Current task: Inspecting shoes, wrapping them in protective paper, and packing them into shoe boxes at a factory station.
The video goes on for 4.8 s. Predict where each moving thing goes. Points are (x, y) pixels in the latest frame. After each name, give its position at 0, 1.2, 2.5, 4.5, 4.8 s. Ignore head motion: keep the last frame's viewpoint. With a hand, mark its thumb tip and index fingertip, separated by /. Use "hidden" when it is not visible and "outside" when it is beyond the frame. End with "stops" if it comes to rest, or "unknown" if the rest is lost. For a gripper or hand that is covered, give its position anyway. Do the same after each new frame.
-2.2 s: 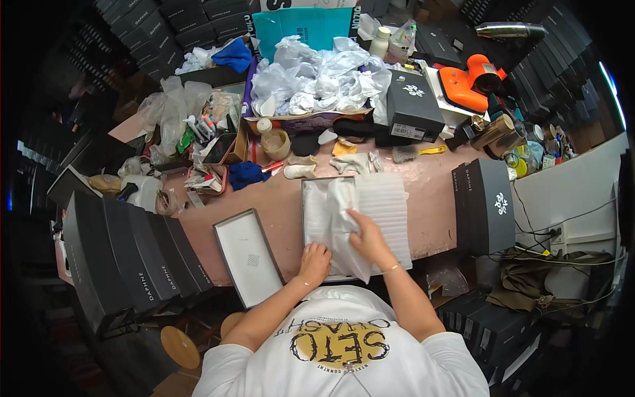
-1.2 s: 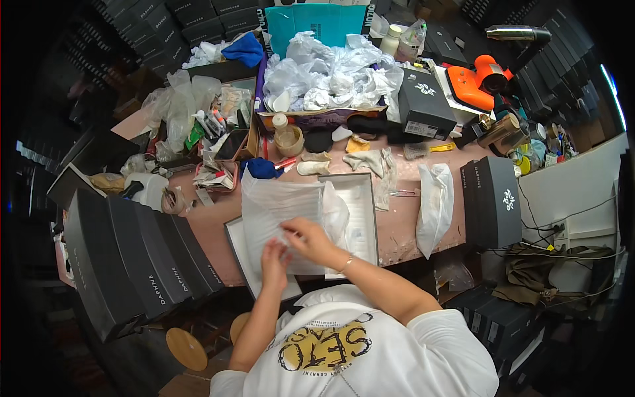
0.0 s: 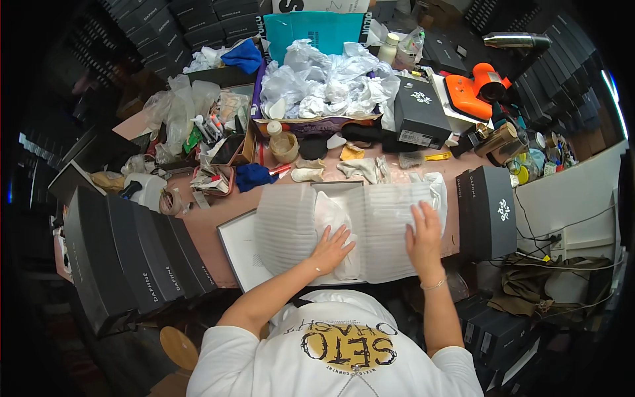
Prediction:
white ribbed foam sheet: (367, 228) (340, 216) stops
white drawstring shoe bag: (335, 226) (315, 233) (342, 327) (327, 245) (327, 245)
pink strappy heeled sandal: hidden hidden (347, 285) (331, 266) (337, 242)
left hand: (340, 255)/(351, 241) (274, 222)/(278, 212) (272, 296)/(294, 277) (327, 282)/(335, 264) (335, 265)/(337, 255)
right hand: (407, 230)/(411, 212) (324, 241)/(318, 215) (372, 321)/(368, 309) (357, 292)/(360, 256) (367, 273)/(373, 231)

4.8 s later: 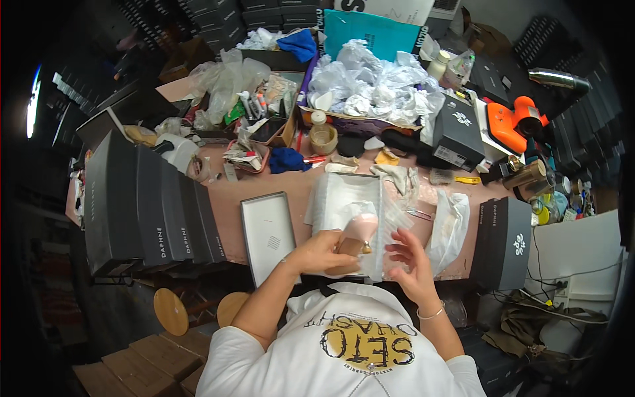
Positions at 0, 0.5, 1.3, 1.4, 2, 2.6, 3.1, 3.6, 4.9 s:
white drawstring shoe bag: (447, 230) (447, 230) (447, 230) (449, 234) (369, 225) (341, 268) (303, 205) (305, 177) (305, 177)
pink strappy heeled sandal: (356, 239) (346, 258) (351, 219) stops
pink strappy heeled sandal: hidden hidden hidden hidden hidden hidden (398, 231) (377, 232) (360, 256)
left hand: (350, 260)/(354, 251) (301, 229)/(300, 216) (319, 222)/(324, 218) (351, 243)/(353, 236) (343, 244)/(352, 240) (327, 245)/(332, 250) (223, 190)/(231, 197) (350, 225)/(338, 197) (351, 264)/(361, 248)
right hand: (380, 272)/(394, 233) (396, 248)/(384, 247) (433, 238)/(456, 223) (434, 242)/(451, 229) (377, 238)/(373, 222) (373, 276)/(363, 244) (432, 239)/(422, 228) (400, 255)/(398, 238) (361, 279)/(372, 240)

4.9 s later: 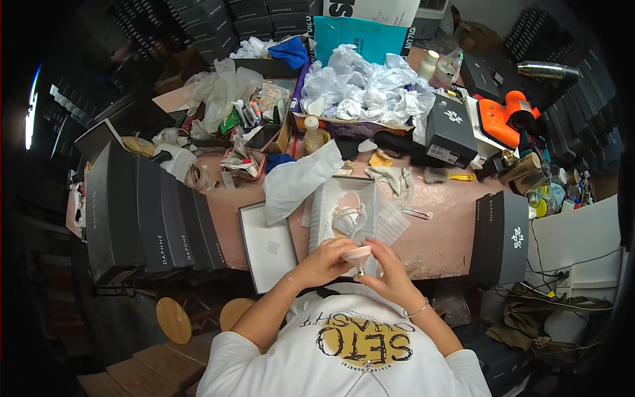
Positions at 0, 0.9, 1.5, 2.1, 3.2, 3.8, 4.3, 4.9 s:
white drawstring shoe bag: (299, 181) (299, 181) (299, 181) (299, 181) (299, 181) (295, 174) (295, 212) (255, 212)
pink strappy heeled sandal: (357, 256) (338, 257) (338, 245) (336, 249) (405, 232) (419, 228) stops
left hand: (349, 265)/(358, 248) (290, 241)/(301, 243) (286, 228)/(288, 216) (339, 221)/(363, 216) (400, 231)/(377, 202) (339, 173)/(338, 170) (282, 218)/(273, 203) (237, 204)/(228, 200)
right hand: (359, 278)/(368, 240) (376, 263)/(373, 249) (368, 277)/(371, 254) (336, 291)/(339, 274) (401, 266)/(418, 241) (351, 232)/(358, 210) (309, 211)/(311, 197) (350, 239)/(362, 222)

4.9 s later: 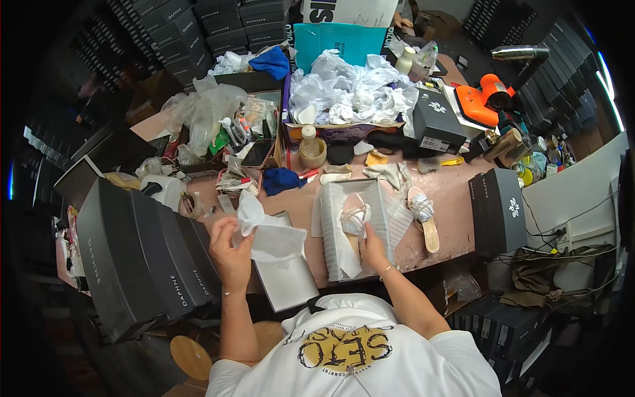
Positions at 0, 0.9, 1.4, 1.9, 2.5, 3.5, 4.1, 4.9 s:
white drawstring shoe bag: (271, 232) (296, 265) (298, 255) (290, 253) (339, 226) (318, 211) (444, 234) hidden
white drawstring shoe bag: (346, 255) (346, 255) (346, 255) (346, 255) (346, 255) (346, 255) (347, 237) (346, 221)
pink strappy heeled sandal: (354, 224) (356, 223) (351, 222) (374, 248) (365, 255) hidden hidden hidden
left hand: (252, 227)/(242, 224) (276, 246)/(271, 235) (264, 243)/(260, 243) (288, 226)/(285, 221) (340, 237)/(339, 230) (319, 237)/(306, 226) (352, 250)/(354, 243) (323, 220)/(311, 198)
right hand: (359, 240)/(367, 222) (359, 243)/(359, 211) (347, 246)/(354, 211) (399, 261)/(386, 222) (381, 247)/(356, 246) (377, 275)/(360, 271) (433, 257)/(427, 240) (358, 227)/(351, 221)

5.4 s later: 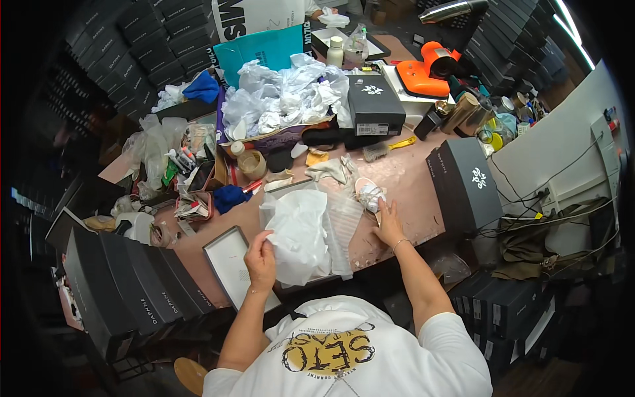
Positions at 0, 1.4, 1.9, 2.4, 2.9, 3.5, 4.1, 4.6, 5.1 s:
white ribbed foam sheet: (334, 228) (334, 228) (334, 228) (334, 228) (334, 228) (290, 234) (321, 227) (314, 221) (314, 221)
white drawstring shoe bag: (298, 235) (345, 207) (359, 222) (348, 231) (393, 197) (385, 189) (385, 189) (384, 192) (381, 232)
pink strappy heeled sandal: (374, 202) hidden (349, 224) (338, 228) hidden hidden hidden hidden hidden
left hand: (268, 241)/(271, 232) (365, 263)/(370, 254) (341, 212)/(341, 207) (335, 217)/(334, 215) (281, 281)/(289, 292) (301, 282)/(297, 281) (317, 248)/(307, 226) (308, 240)/(299, 219) (372, 225)/(373, 204)
right hand: (375, 224)/(383, 196) (359, 218)/(347, 215) (359, 248)/(359, 239) (345, 259)/(355, 218) (405, 180)/(400, 179) (299, 255)/(299, 227) (347, 231)/(350, 228) (379, 172)/(384, 162) (397, 228)/(392, 216)

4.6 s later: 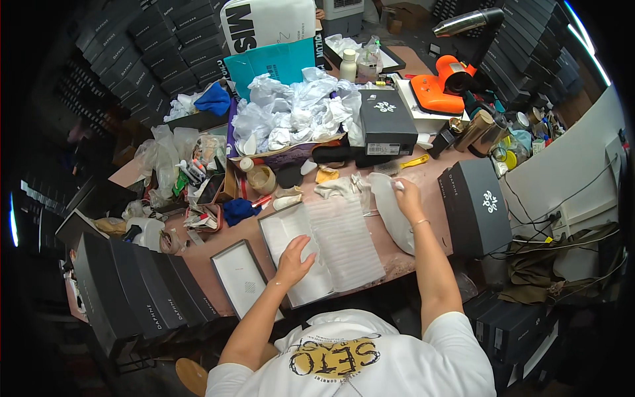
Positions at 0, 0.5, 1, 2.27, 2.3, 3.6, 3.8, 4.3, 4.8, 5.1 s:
gray shoe box base: (297, 254) (297, 254) (297, 254) (297, 254) (297, 254) (298, 258) (295, 263) (494, 200) (483, 233) (483, 233)
gray shoe box lid: (243, 282) (243, 282) (243, 282) (243, 282) (243, 282) (294, 255) (295, 254) (505, 197) (485, 265) (485, 265)
white ribbed foam sheet: (331, 247) (331, 247) (331, 247) (344, 236) (344, 238) hidden hidden hidden hidden hidden
white drawstring shoe bag: (394, 211) (387, 257) (329, 287) (302, 242) (302, 242) hidden hidden hidden hidden hidden
left hand: (314, 258)/(307, 236) (377, 252)/(379, 230) (289, 296)/(291, 290) (328, 273)/(313, 242) (326, 271)/(312, 241) (287, 274)/(286, 271) (287, 274)/(291, 271) (391, 329)/(415, 288) outside outside
right hand: (390, 192)/(395, 181) (400, 259)/(396, 247) (364, 300)/(344, 277) (364, 276)/(365, 270) (361, 272)/(361, 264) (310, 247)/(319, 239) (313, 257)/(324, 237) (521, 206)/(520, 198) (269, 255)/(237, 227) (105, 303)/(101, 262)

